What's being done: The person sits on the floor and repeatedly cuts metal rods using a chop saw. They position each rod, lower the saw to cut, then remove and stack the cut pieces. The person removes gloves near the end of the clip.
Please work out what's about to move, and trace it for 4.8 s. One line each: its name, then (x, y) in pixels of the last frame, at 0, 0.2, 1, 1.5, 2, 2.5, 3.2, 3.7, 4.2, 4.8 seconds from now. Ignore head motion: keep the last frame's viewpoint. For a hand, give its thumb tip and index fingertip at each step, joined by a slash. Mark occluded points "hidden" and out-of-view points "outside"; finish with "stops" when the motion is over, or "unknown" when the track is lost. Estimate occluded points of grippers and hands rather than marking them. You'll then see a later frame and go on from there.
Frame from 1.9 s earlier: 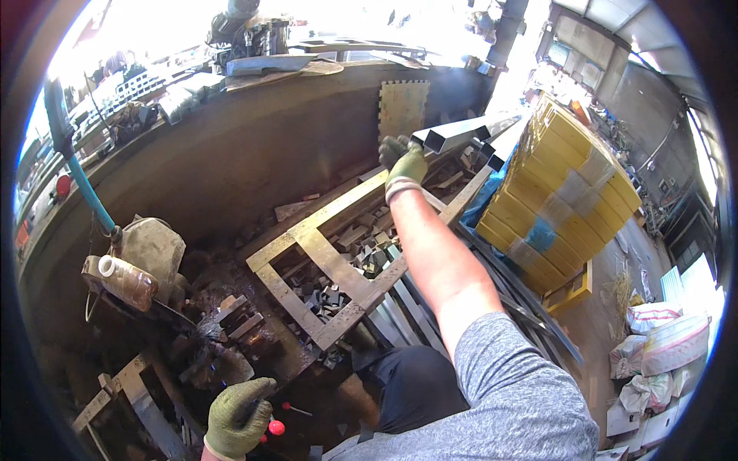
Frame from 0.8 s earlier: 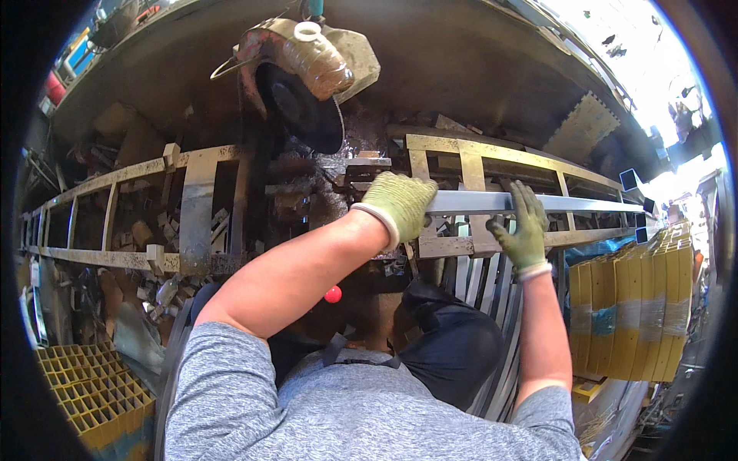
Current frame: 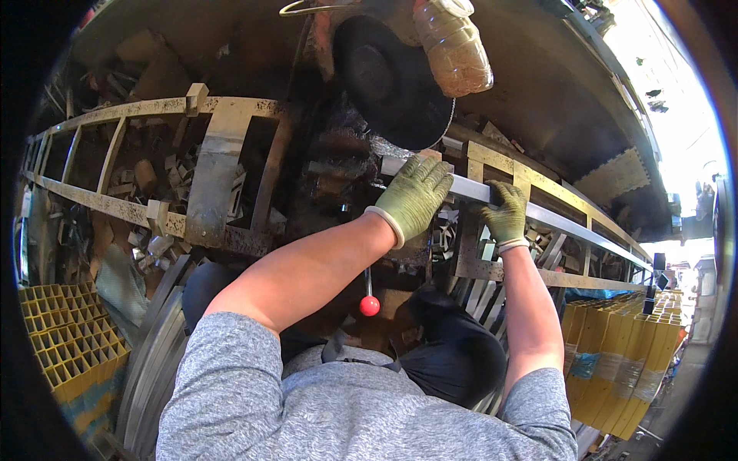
long square metal tube: (519, 207) (520, 207) (520, 209) (541, 217) (530, 211) (529, 211) (523, 210) stops
chop saw head with blue lever: (398, 58) (398, 58) (398, 58) (398, 58) (398, 58) (398, 58) (398, 58) (398, 58) (398, 58) (391, 43)
vise handle with red knobs: (369, 290) (369, 290) (369, 290) (350, 257) (360, 264) (346, 254) (342, 261) (348, 275) stops
left hand: (433, 197)/(449, 174) (433, 197)/(447, 175) (430, 203)/(437, 179) (404, 304)/(410, 293) (343, 294)/(343, 279) (342, 269)/(331, 264) (345, 286)/(352, 282) (357, 258)/(365, 239) (309, 176)/(321, 171) (317, 187)/(328, 177)
right hand: (476, 208)/(488, 183) (474, 208)/(486, 184) (475, 198)/(469, 180) (462, 193)/(461, 182) (463, 192)/(462, 182) (467, 195)/(467, 178) (310, 283)/(338, 262) (364, 294)/(365, 286) unknown

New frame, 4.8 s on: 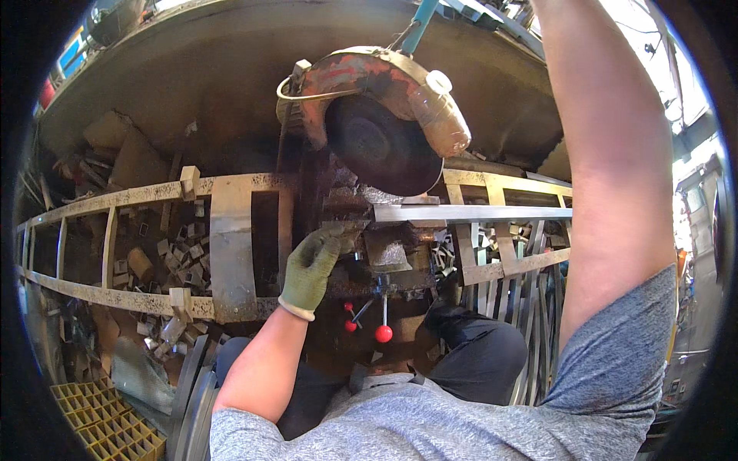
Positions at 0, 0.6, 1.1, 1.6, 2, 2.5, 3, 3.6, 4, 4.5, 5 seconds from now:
chop saw head with blue lever: (375, 109) (391, 136) (392, 137) (394, 137) (396, 135) (426, 147) (407, 149) stops
left hand: (339, 244)/(343, 233) (414, 341)/(421, 327) (419, 334)/(422, 323) stops
right hand: outside outside (603, 7)/(600, 6) (611, 17)/(610, 17) (616, 22)/(618, 23) (637, 42)/(635, 50) (642, 72)/(632, 66) (652, 119)/(643, 102) (656, 147)/(649, 135) (655, 152)/(649, 137) (654, 154)/(648, 141)

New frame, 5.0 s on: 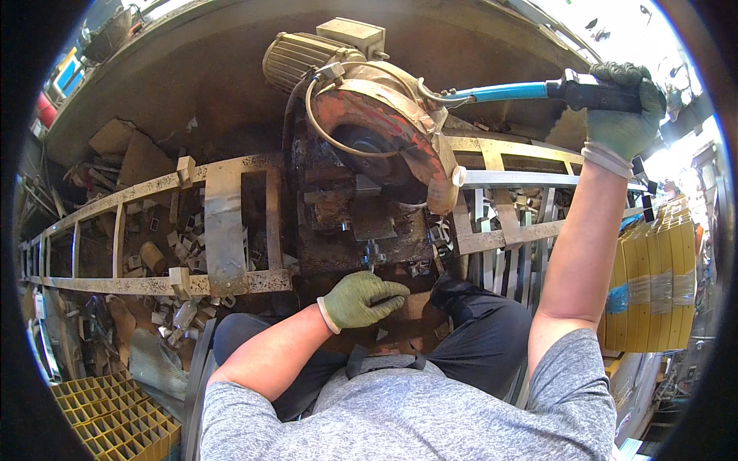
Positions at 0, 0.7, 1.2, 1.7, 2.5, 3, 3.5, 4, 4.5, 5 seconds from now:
chop saw head with blue lever: (375, 115) (374, 119) (360, 89) (357, 80) (339, 79) stops
vise handle with red knobs: (371, 273) (373, 271) (371, 274) (370, 273) (370, 267) (371, 262) (357, 258) (347, 253) (362, 264) (371, 275)
small metal tube offcut: hidden (362, 187) (362, 187) (362, 187) (365, 185) (466, 189) hidden hidden hidden hidden
left hand: (401, 304)/(405, 295) (402, 303)/(408, 289) (399, 304)/(410, 288) (393, 301)/(405, 292) (388, 297)/(404, 283) (387, 287)/(385, 264) (372, 280)/(362, 271) (361, 276)/(357, 270) (353, 271)/(341, 283) (413, 280)/(423, 305)
right hand: (649, 91)/(639, 76) (649, 109)/(638, 88) outside outside (368, 198)/(371, 191) (471, 189)/(472, 186) (364, 301)/(368, 282) (325, 278)/(319, 270) (389, 277)/(392, 276) (461, 193)/(453, 193)

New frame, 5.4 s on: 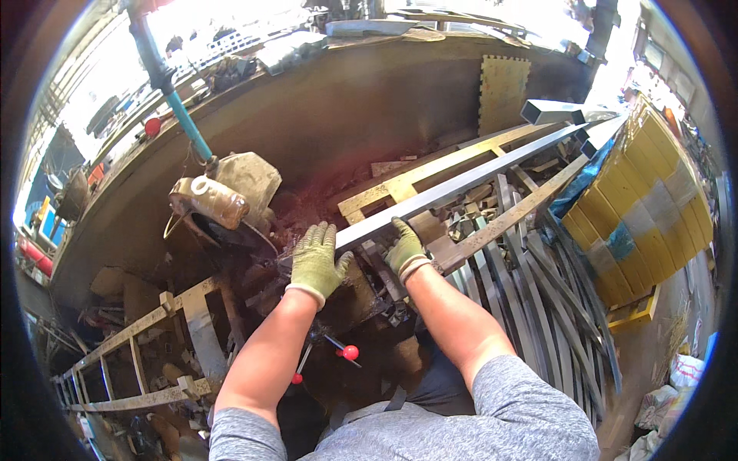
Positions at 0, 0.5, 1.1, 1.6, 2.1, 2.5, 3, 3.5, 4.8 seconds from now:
long square metal tube: (438, 192) (458, 200) (384, 233) (336, 250) (284, 279) (265, 288) (239, 300) (244, 295) (307, 264)
left hand: (344, 253)/(331, 229) (350, 255)/(342, 259) (284, 300)/(278, 273) (170, 339)/(172, 321) (217, 321)/(214, 303) (196, 334)/(191, 317) (188, 335)/(182, 317) (198, 328)/(201, 311) (241, 308)/(232, 286)
right hand: (394, 217)/(387, 219) (421, 216)/(404, 213) (349, 267)/(352, 262) (413, 223)/(410, 191) (381, 238)/(367, 213) (409, 226)/(397, 201) (397, 230)/(381, 210) (378, 234)/(362, 219) (298, 370)/(294, 371)

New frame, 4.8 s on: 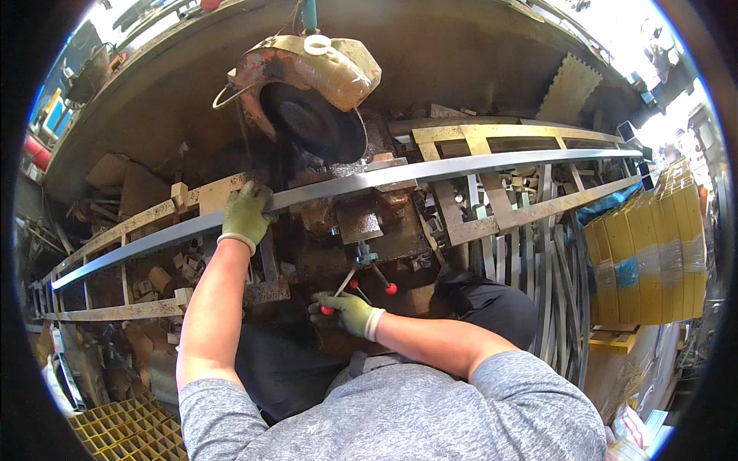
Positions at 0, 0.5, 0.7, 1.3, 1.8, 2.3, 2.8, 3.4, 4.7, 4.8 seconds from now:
long square metal tube: (352, 183) (403, 173) (403, 173) (325, 189) (311, 197) (324, 193) stops
chop saw head with blue lever: (306, 90) (306, 90) (306, 90) (306, 90) (322, 91) (330, 97) (327, 108) (324, 108) (338, 114) (338, 114)
left hand: (270, 215)/(265, 188) (341, 284)/(345, 287) (336, 283)/(340, 295) (267, 200)/(250, 186) (273, 200)/(262, 188) (272, 201)/(261, 186) stops
right hand: (321, 298)/(313, 297) (365, 303)/(384, 266) (352, 309)/(366, 268) (424, 47)/(409, 31) outside unknown

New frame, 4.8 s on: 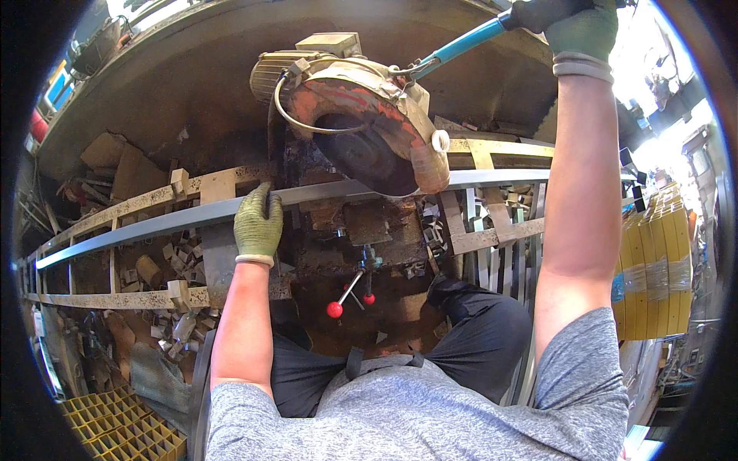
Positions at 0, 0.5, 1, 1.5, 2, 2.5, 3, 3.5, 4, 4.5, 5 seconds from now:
chop saw head with blue lever: (357, 115) (359, 113) (362, 112) (361, 125) (360, 119) (362, 119) (359, 118) (348, 110) (335, 94) (329, 89) (329, 89)
vise handle with red knobs: (351, 289) (351, 289) (351, 289) (351, 289) (351, 289) (351, 289) (351, 289) (351, 289) (351, 289) (357, 281) (364, 270)
left hand: (274, 196)/(265, 185) (273, 197)/(264, 186) (272, 197)/(265, 186) (357, 264)/(359, 251) (368, 275)/(371, 261) (367, 274)/(370, 261) (367, 275)/(370, 261) (374, 274)/(377, 258) (355, 270)/(355, 260) (367, 305)/(344, 298) (352, 283)/(340, 281)
right hand: outside (551, 7)/outside (613, 34)/(603, 23) (625, 63)/(612, 50) (629, 65)/(615, 51) (627, 69)/(613, 52) (638, 108)/(627, 95) outside outside (412, 239)/(409, 229) (377, 276)/(383, 274)

